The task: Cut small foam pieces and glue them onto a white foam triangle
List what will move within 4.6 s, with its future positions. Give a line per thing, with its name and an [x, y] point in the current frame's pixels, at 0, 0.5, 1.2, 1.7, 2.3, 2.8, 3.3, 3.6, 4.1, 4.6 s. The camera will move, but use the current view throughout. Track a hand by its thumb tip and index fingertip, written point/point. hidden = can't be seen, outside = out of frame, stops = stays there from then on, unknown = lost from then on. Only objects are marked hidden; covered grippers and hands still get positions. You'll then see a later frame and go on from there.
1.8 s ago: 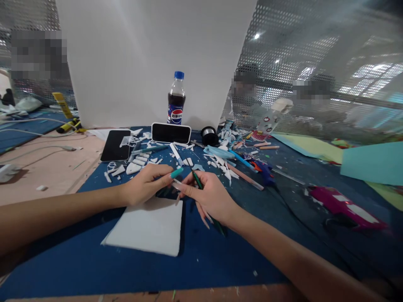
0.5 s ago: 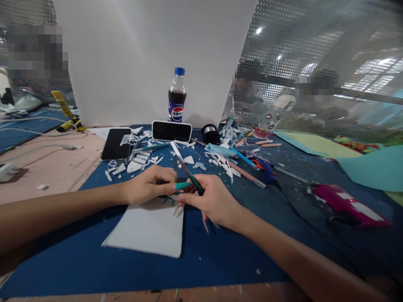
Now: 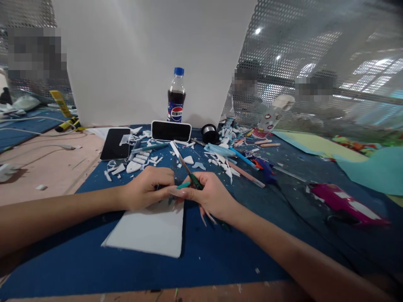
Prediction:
green craft knife: [195, 182] [194, 185] [202, 180] [203, 179] [200, 180] [199, 184] [206, 182] [207, 182] [206, 181] [211, 177]
left hand: [181, 189]/[168, 199] [183, 190]/[171, 203] [169, 163]/[165, 153] [179, 182]/[171, 186] [177, 182]/[170, 185] [182, 198]/[177, 188] [183, 196]/[179, 181] [177, 180]/[165, 192] [166, 167]/[162, 188] [166, 169]/[163, 189]
right hand: [174, 194]/[184, 193] [173, 193]/[179, 201] [176, 186]/[187, 190] [178, 183]/[190, 185] [180, 182]/[190, 189] [182, 192]/[195, 195] [192, 192]/[208, 190] [193, 191]/[205, 191] [194, 190]/[206, 188] [197, 196]/[203, 184]

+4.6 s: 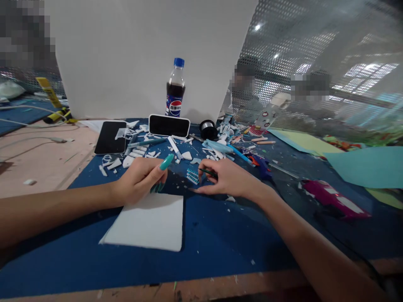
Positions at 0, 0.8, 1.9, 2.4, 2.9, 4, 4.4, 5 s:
white foam sheet: [147, 221] [147, 221] hidden [161, 219] [162, 217] [143, 214] [138, 228] [140, 207]
green craft knife: [210, 173] [209, 177] [210, 170] [206, 168] [195, 172] [208, 166] [212, 163] [200, 168]
small white foam block with teal stripes: hidden hidden [152, 182] [160, 181] [163, 181] [175, 192] [173, 200] [169, 190]
right hand: [196, 191]/[202, 179] [199, 186]/[197, 176] [197, 175]/[198, 170] [196, 169]/[188, 164] [195, 175]/[179, 162] [199, 166]/[195, 162] [200, 161]/[197, 162] [198, 170]/[184, 157]

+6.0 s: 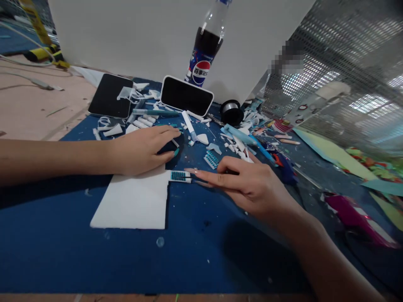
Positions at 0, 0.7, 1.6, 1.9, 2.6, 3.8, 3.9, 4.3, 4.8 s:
white foam sheet: [135, 195] [135, 195] [135, 195] [135, 195] [135, 195] [137, 197] [139, 211] [142, 228] [175, 214]
green craft knife: [211, 183] [206, 186] [207, 186] [210, 186] [214, 177] [214, 179] [219, 176] [232, 167] [246, 156]
small white foam block with teal stripes: [180, 176] [180, 176] [180, 176] [180, 176] [180, 176] [180, 173] [177, 176] [182, 181] [175, 167]
left hand: [172, 152]/[179, 133] [173, 153]/[181, 136] [166, 159]/[173, 153] [167, 161]/[176, 158] [166, 162]/[173, 157] [173, 141]/[175, 126] [172, 148]/[169, 135] [85, 274]/[177, 188] [182, 250]/[194, 176]
right hand: [216, 177]/[192, 172] [214, 177]/[187, 174] [212, 179]/[183, 177] [215, 179]/[185, 178] [235, 173]/[203, 173] [199, 182]/[193, 160] [202, 178]/[198, 161] [214, 161]/[211, 160] [228, 149]/[235, 171]

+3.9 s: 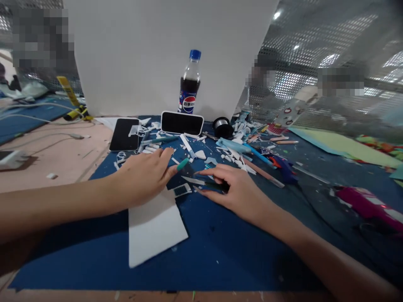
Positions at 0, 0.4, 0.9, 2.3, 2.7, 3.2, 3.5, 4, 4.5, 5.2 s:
white foam sheet: [154, 222] [156, 235] [181, 221] [182, 233] stops
green craft knife: [215, 185] [224, 176] [231, 165] hidden hidden hidden hidden hidden hidden hidden
left hand: [173, 168]/[170, 157] [119, 277]/[181, 200] [193, 254]/[194, 188] [200, 273]/[224, 257] [200, 276]/[226, 257] [197, 274]/[225, 254] [196, 274]/[225, 250] [185, 273]/[225, 252] [188, 277]/[224, 254] [170, 269]/[216, 250]
right hand: [201, 189]/[196, 175] [208, 174]/[207, 173] [215, 162]/[225, 179] [210, 188]/[182, 178] [212, 189]/[184, 179] [213, 189]/[185, 180] stops

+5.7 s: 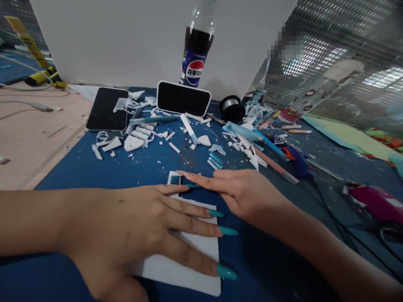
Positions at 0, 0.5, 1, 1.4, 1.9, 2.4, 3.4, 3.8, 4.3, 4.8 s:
white foam sheet: [180, 240] [180, 240] [180, 240] [180, 240] [180, 240] [183, 230] stops
left hand: [163, 291]/[226, 272] outside/[228, 275] outside/[223, 274] outside/[227, 277] [166, 300]/[222, 276] [172, 295]/[221, 268] [171, 287]/[218, 256] [171, 285]/[218, 256] [170, 282]/[219, 262] [168, 283]/[222, 261]
right hand: [220, 184]/[184, 174] [218, 183]/[184, 173] [218, 187]/[182, 175] [219, 188]/[184, 175] [216, 185]/[179, 173] [221, 181]/[184, 170] [220, 192]/[181, 182] [218, 192]/[180, 184] stops

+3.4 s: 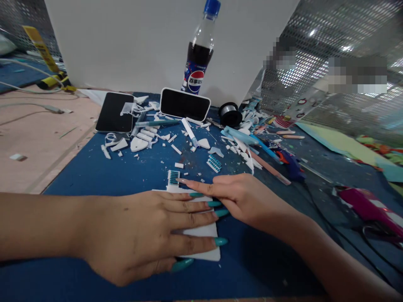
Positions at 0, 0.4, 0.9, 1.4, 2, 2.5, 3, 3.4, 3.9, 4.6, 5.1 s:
white foam sheet: [184, 223] [184, 225] [184, 225] [184, 225] [184, 225] [184, 225] [181, 220] [161, 128] [149, 127] stops
green craft knife: hidden hidden hidden hidden hidden hidden hidden [254, 150] [248, 157] [252, 168] [253, 172]
small white foam block with teal stripes: [173, 178] [173, 178] [173, 178] [173, 178] [173, 178] [173, 178] [173, 178] [173, 178] [180, 172] [184, 180] [183, 166]
left hand: [175, 271]/[217, 247] [175, 270]/[216, 247] [174, 268]/[218, 252] [172, 268]/[220, 251] [169, 266]/[218, 251] [171, 264]/[221, 250] outside/[203, 285] [169, 153]/[202, 149] [170, 181]/[178, 157] [178, 182]/[187, 168] [178, 167]/[185, 141]
right hand: [219, 191]/[183, 181] [217, 191]/[182, 183] [215, 189]/[181, 182] [216, 188]/[180, 183] [214, 191]/[179, 180] [219, 186]/[181, 182] [229, 164]/[199, 148] [234, 150]/[239, 113] [229, 157]/[232, 119] [226, 169]/[228, 120] [226, 174]/[225, 125]

